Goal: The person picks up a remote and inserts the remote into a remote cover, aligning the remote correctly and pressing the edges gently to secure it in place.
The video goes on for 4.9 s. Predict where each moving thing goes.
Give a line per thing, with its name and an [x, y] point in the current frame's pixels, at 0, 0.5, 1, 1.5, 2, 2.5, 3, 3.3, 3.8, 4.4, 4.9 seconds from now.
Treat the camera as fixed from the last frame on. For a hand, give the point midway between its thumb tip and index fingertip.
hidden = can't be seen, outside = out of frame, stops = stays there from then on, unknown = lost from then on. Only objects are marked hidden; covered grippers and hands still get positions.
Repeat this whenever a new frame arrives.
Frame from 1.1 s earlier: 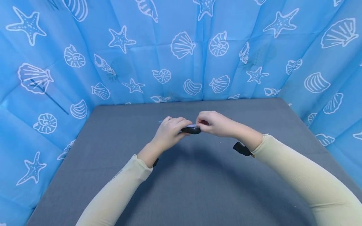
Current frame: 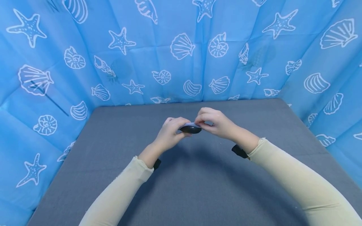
left hand: [196, 130] [197, 131] [196, 130] [197, 130] [199, 129] [196, 124] [195, 124] [195, 124] [196, 124] [191, 118] [193, 119]
right hand: [199, 124] [200, 126] [197, 124] [198, 123] [205, 119] [205, 117] [203, 114] [203, 116] [202, 115] [196, 115] [197, 115]

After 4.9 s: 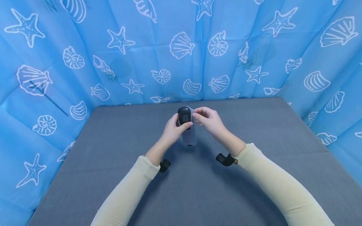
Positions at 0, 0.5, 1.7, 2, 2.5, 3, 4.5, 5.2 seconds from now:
black remote control: [187, 124] [192, 119] [194, 120] [194, 120] [194, 118] [195, 118] [197, 122] [193, 121]
translucent silicone remote cover: [189, 128] [193, 123] [195, 124] [196, 123] [196, 120] [197, 119] [199, 122] [195, 120]
left hand: [192, 119] [190, 112] [190, 116] [188, 115] [186, 114] [182, 111] [180, 116] [180, 119]
right hand: [197, 114] [195, 123] [197, 122] [195, 121] [197, 121] [198, 122] [201, 125] [198, 126]

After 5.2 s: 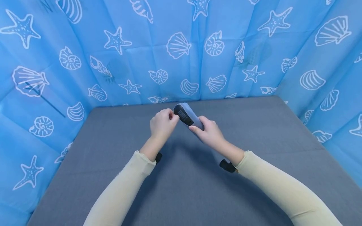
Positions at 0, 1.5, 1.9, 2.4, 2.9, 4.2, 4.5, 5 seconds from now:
black remote control: [190, 121] [195, 120] [194, 121] [194, 124] [194, 120] [176, 100] [177, 102] [170, 109]
translucent silicone remote cover: [192, 119] [197, 118] [196, 119] [196, 122] [195, 118] [176, 100] [177, 102] [170, 109]
left hand: [177, 118] [182, 108] [181, 111] [175, 112] [179, 110] [180, 109] [181, 109] [171, 97]

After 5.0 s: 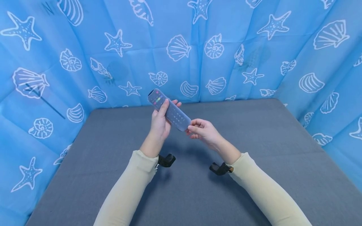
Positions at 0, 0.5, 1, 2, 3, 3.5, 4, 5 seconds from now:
left hand: [171, 98] [166, 95] [163, 95] [159, 96] [160, 98] [160, 95] [165, 92] [169, 94]
right hand: [191, 127] [189, 123] [189, 120] [192, 121] [190, 126] [198, 122] [195, 124] [193, 129]

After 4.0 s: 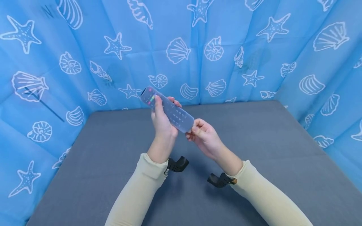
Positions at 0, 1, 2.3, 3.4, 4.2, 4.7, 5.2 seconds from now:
black remote control: [167, 110] [169, 111] [173, 112] [176, 109] [173, 107] [171, 107] [170, 109]
translucent silicone remote cover: [167, 110] [169, 111] [173, 113] [176, 110] [173, 108] [171, 108] [170, 110]
left hand: [165, 95] [169, 96] [177, 98] [175, 91] [172, 90] [170, 91] [168, 92]
right hand: [195, 127] [193, 132] [189, 134] [189, 132] stops

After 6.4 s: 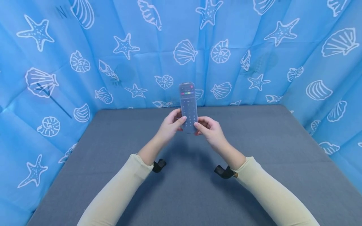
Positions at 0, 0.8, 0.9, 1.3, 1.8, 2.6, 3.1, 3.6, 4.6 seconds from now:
black remote control: [189, 108] [190, 114] [191, 114] [191, 116] [192, 119] [193, 122] [193, 124] [192, 126] [192, 129]
translucent silicone remote cover: [189, 108] [190, 114] [191, 114] [191, 116] [192, 119] [193, 122] [193, 124] [192, 126] [192, 129]
left hand: [189, 112] [189, 117] [189, 117] [189, 119] [189, 121] [190, 124] [190, 125] [190, 127] [190, 131]
right hand: [198, 122] [202, 113] [201, 113] [202, 115] [202, 118] [203, 121] [203, 124] [202, 126] [202, 129]

